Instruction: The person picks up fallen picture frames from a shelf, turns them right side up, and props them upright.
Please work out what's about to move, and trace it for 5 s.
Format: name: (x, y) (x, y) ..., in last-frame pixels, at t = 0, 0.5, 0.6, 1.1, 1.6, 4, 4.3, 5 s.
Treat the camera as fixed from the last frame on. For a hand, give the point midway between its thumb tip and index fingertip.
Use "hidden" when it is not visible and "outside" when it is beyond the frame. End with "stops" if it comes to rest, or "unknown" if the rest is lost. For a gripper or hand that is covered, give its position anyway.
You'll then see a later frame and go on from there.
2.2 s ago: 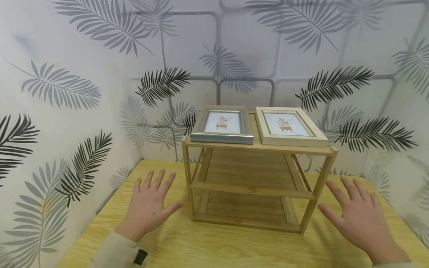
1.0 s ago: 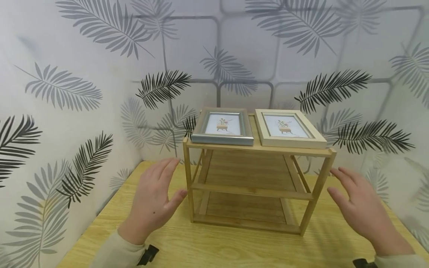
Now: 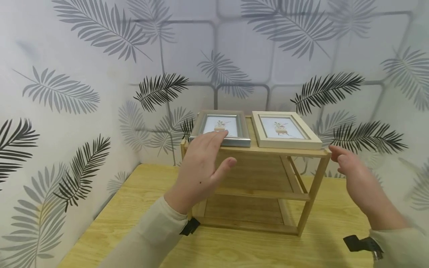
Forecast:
left hand: (231, 144) (248, 132) (251, 131) (262, 127) (265, 124) (264, 130) stops
right hand: (327, 149) (326, 138) (326, 136) (320, 130) (311, 124) unknown

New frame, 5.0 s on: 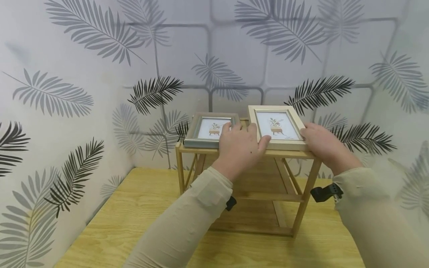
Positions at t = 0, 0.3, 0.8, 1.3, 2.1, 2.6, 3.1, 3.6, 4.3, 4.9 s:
cream picture frame: (277, 127) (277, 126) (277, 124) (277, 123) (277, 120) (278, 119) (278, 118) (279, 117) (279, 114) (280, 113)
right hand: (293, 125) (293, 123) (292, 121) (293, 121) (295, 118) (295, 117) (295, 116) (296, 114) stops

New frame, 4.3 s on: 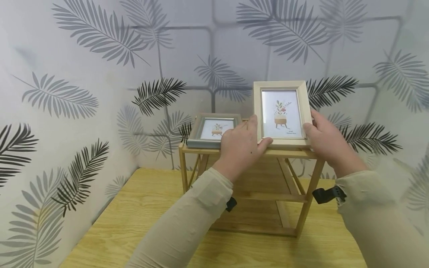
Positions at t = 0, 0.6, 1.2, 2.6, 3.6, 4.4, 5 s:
cream picture frame: (281, 115) (282, 113) (283, 111) (286, 107) (289, 107) stops
right hand: (299, 113) (301, 114) (303, 113) (303, 116) (304, 125) (303, 121) (301, 127)

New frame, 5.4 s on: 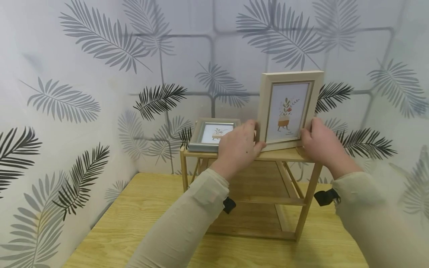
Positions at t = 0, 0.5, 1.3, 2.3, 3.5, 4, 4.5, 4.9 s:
cream picture frame: (287, 112) (287, 112) (287, 112) (289, 112) (291, 111) (292, 111) (295, 111) (298, 110)
left hand: (259, 137) (260, 138) (260, 138) (263, 135) (270, 139) (273, 140) (278, 142) (283, 143)
right hand: (297, 131) (296, 130) (295, 130) (293, 129) (291, 128) (291, 126) (291, 122) (289, 123)

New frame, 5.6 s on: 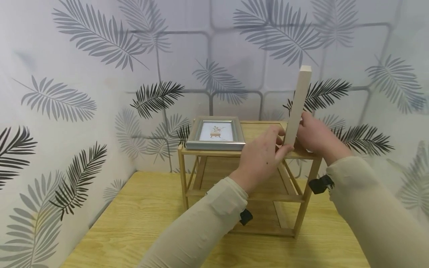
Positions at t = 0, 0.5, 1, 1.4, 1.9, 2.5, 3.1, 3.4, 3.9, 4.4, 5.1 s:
left hand: (284, 140) (284, 140) (287, 133) (286, 137) (284, 137) (283, 129) (284, 111) stops
right hand: (288, 121) (289, 121) (283, 127) (287, 138) (289, 137) (289, 142) stops

